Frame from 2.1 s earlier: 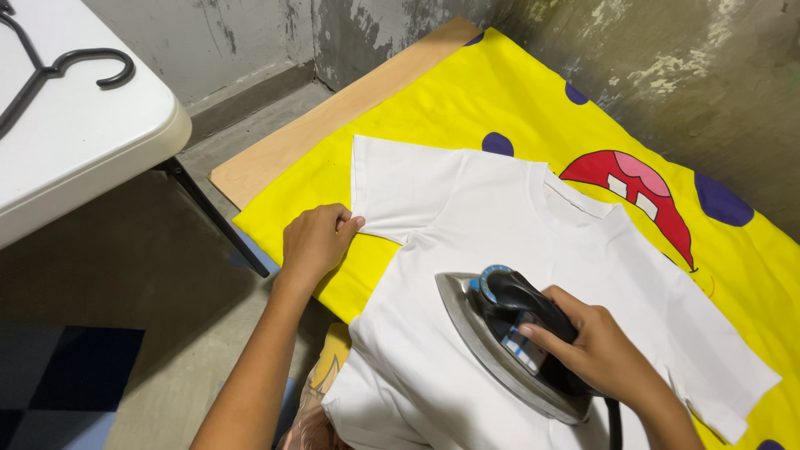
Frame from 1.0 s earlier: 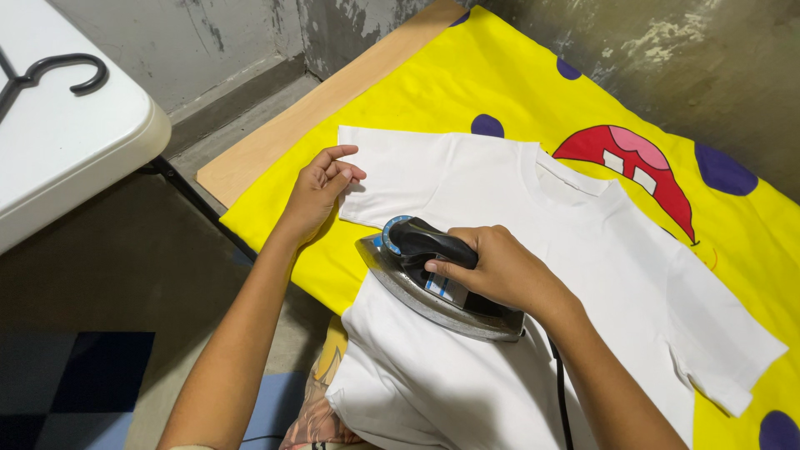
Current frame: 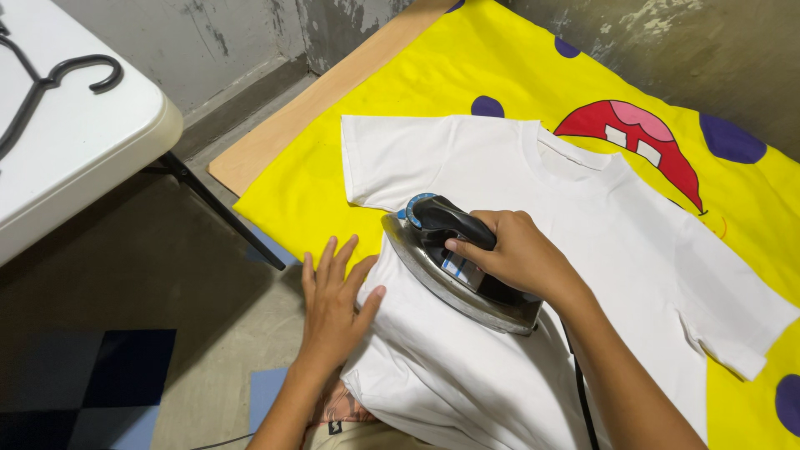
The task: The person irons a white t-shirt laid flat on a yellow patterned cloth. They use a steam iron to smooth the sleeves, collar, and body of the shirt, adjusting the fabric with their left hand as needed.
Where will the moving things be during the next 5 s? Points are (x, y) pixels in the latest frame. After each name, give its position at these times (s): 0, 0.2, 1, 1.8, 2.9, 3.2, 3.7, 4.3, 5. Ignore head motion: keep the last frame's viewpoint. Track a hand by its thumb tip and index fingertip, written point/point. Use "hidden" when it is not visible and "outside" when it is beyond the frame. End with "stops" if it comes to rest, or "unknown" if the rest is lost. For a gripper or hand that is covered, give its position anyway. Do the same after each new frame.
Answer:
black steam iron: (461, 265) (474, 276) (592, 363) (542, 371) (519, 362) (469, 321) (571, 387) outside (594, 352)
white t-shirt: (556, 256) (560, 263) (555, 277) (543, 281) (550, 286) (561, 292) (544, 283) (531, 296) (549, 277)
left hand: (382, 290)/(373, 258) (416, 317)/(412, 292) (443, 331)/(445, 309) (370, 306)/(376, 312) (370, 340)/(377, 342) (378, 366)/(371, 375) (379, 364)/(370, 369) (376, 361)/(365, 369) (482, 244)/(484, 223)
right hand: (452, 247)/(460, 246) (467, 257)/(473, 257) (588, 346)/(601, 350) (533, 360)/(549, 358) (512, 345)/(527, 346) (462, 305)/(471, 302) (573, 363)/(591, 363) (730, 438)/(740, 442) (596, 332)/(613, 345)

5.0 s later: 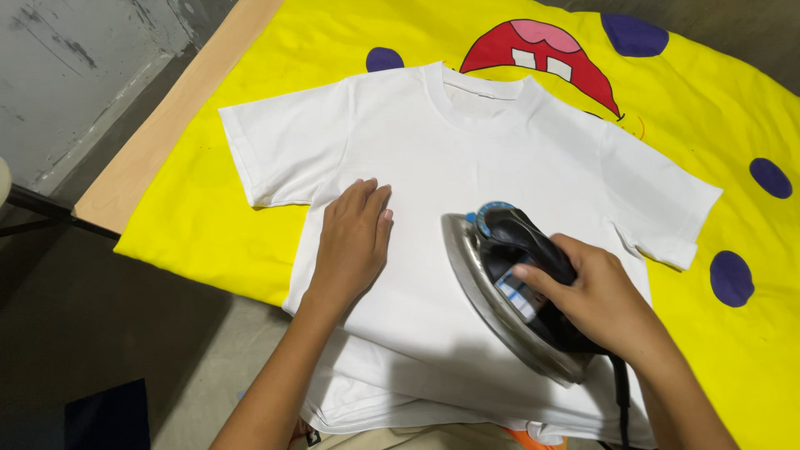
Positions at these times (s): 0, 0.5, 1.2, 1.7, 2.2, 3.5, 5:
black steam iron: (519, 290) (481, 235) (499, 246) (518, 255) (571, 268) (643, 363) (697, 435)
white t-shirt: (462, 238) (462, 238) (462, 238) (462, 238) (462, 238) (457, 232) (448, 245)
left hand: (389, 212)/(387, 189) (394, 228)/(384, 182) (394, 229)/(368, 179) (416, 219)/(397, 182) (602, 248)/(593, 212) (677, 380)/(691, 346) outside/(763, 433)
right hand: (515, 271)/(536, 277) (476, 215)/(501, 221) (495, 220)/(492, 229) (544, 204)/(534, 220) (698, 349)/(691, 341) outside/(624, 444) outside

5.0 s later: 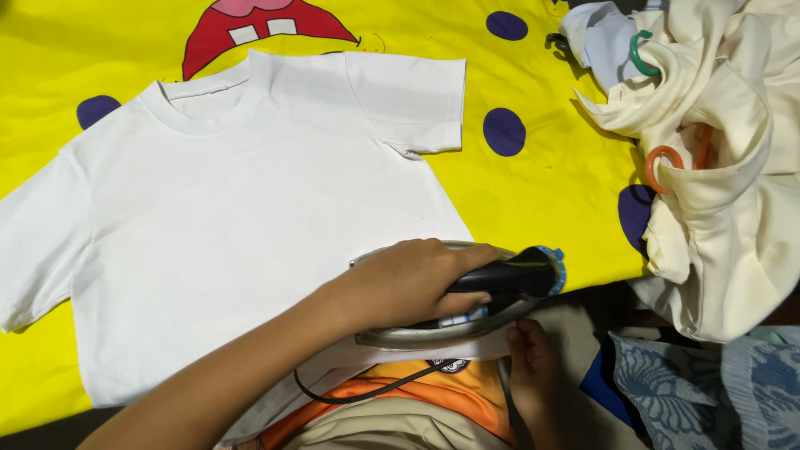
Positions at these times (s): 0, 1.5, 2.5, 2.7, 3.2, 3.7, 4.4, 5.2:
black steam iron: (460, 294) (379, 295) (279, 260) (226, 221) (350, 221) (360, 224) (441, 216) (415, 197)
white t-shirt: (256, 231) (264, 215) (270, 227) (302, 219) (259, 205) (256, 219) (260, 202) (260, 202)
left hand: (485, 306)/(509, 262) (392, 300)/(410, 255) (264, 234)/(259, 199) (217, 192)/(201, 169) (364, 208)/(374, 181) (376, 203)/(379, 169) (487, 186)/(478, 166) (262, 121)/(228, 82)
right hand: (512, 331)/(505, 322) (514, 324)/(508, 320) (507, 333)/(501, 328) (507, 329)/(499, 325) (515, 327)/(510, 321) (516, 329)/(510, 324) (562, 300)/(552, 304) (433, 152)/(430, 146)

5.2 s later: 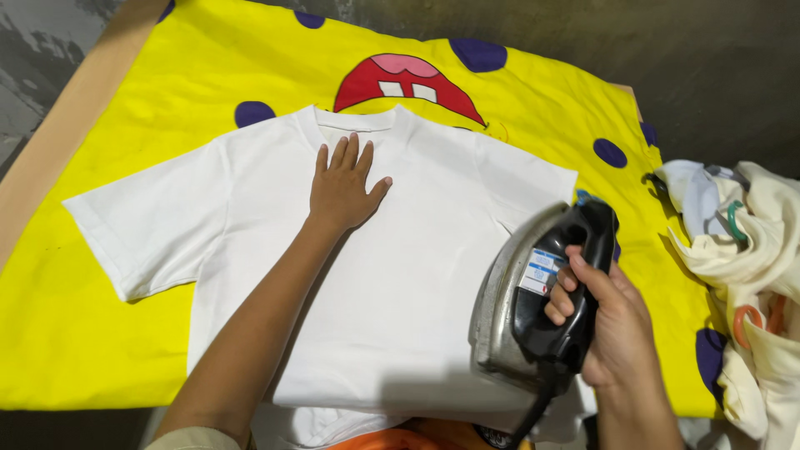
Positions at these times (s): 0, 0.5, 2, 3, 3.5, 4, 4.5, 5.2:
black steam iron: (548, 294) (446, 166) (439, 150) (449, 154) (456, 120) (451, 154) (453, 97) (457, 113)
left hand: (389, 181)/(368, 141) (364, 155)/(319, 119) (339, 140)/(298, 114) stops
right hand: (579, 260)/(572, 253) (441, 132)/(455, 136) (443, 118)/(457, 69) (454, 118)/(467, 71) (461, 87)/(471, 41) (457, 124)/(469, 77) (461, 61)/(473, 20) (465, 74)/(476, 29)

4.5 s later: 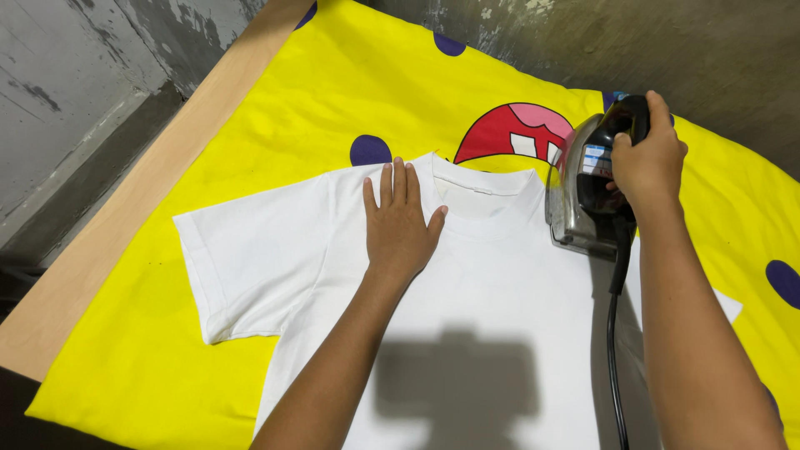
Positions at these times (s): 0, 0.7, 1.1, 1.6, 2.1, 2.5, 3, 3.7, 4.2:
black steam iron: (596, 179) (599, 202) (601, 277) (602, 423) (570, 259) (585, 239) (557, 385) (420, 245) (390, 171)
left hand: (444, 209)/(406, 167) (448, 208)/(409, 167) (447, 207)/(410, 166) (446, 210)/(410, 168) (442, 211)/(406, 169) (431, 199)/(407, 163) (409, 205)/(385, 160) (308, 200)/(287, 160) (269, 174)/(261, 173)
right hand: (622, 141)/(653, 94) (626, 161)/(658, 109) (625, 241)/(659, 188) (609, 387)/(653, 326) (589, 216)/(626, 168) (606, 199)/(647, 149) (555, 343)/(575, 272) (411, 206)/(412, 140) (381, 127)/(386, 64)

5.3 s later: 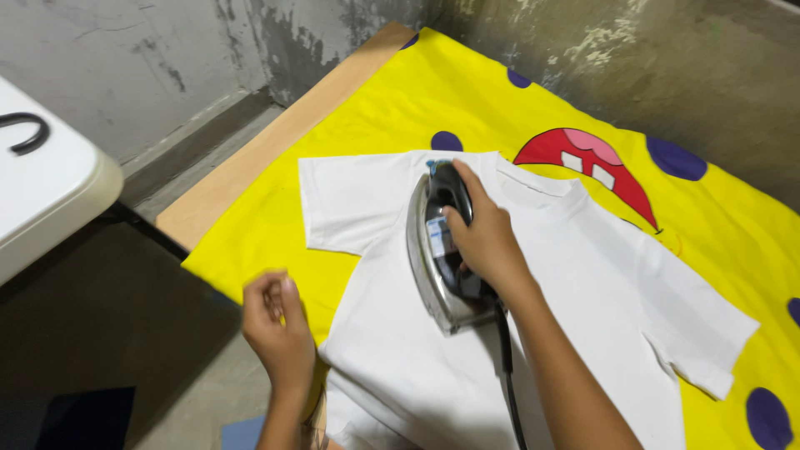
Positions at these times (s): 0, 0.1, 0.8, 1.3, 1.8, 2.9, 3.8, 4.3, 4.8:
black steam iron: (450, 245) (449, 246) (486, 359) (488, 355) (458, 339) (490, 382) (508, 393) (455, 344) (492, 394)
white t-shirt: (512, 306) (512, 306) (499, 307) (497, 296) (502, 293) (503, 282) (494, 289) (505, 279) (498, 287)
left hand: (287, 281)/(284, 277) (302, 324)/(292, 318) (295, 369)/(300, 357) (353, 308)/(350, 289) (358, 287)/(348, 288) (354, 302)/(343, 295) (344, 295)/(335, 295) (326, 287)/(317, 290) (330, 282)/(322, 267)
right hand: (446, 216)/(456, 164) (443, 214)/(453, 158) (473, 331)/(477, 262) (487, 342)/(490, 275) (458, 324)/(452, 256) (499, 384)/(482, 318) (523, 401)/(513, 331) (447, 328)/(444, 260) (498, 394)/(487, 322)

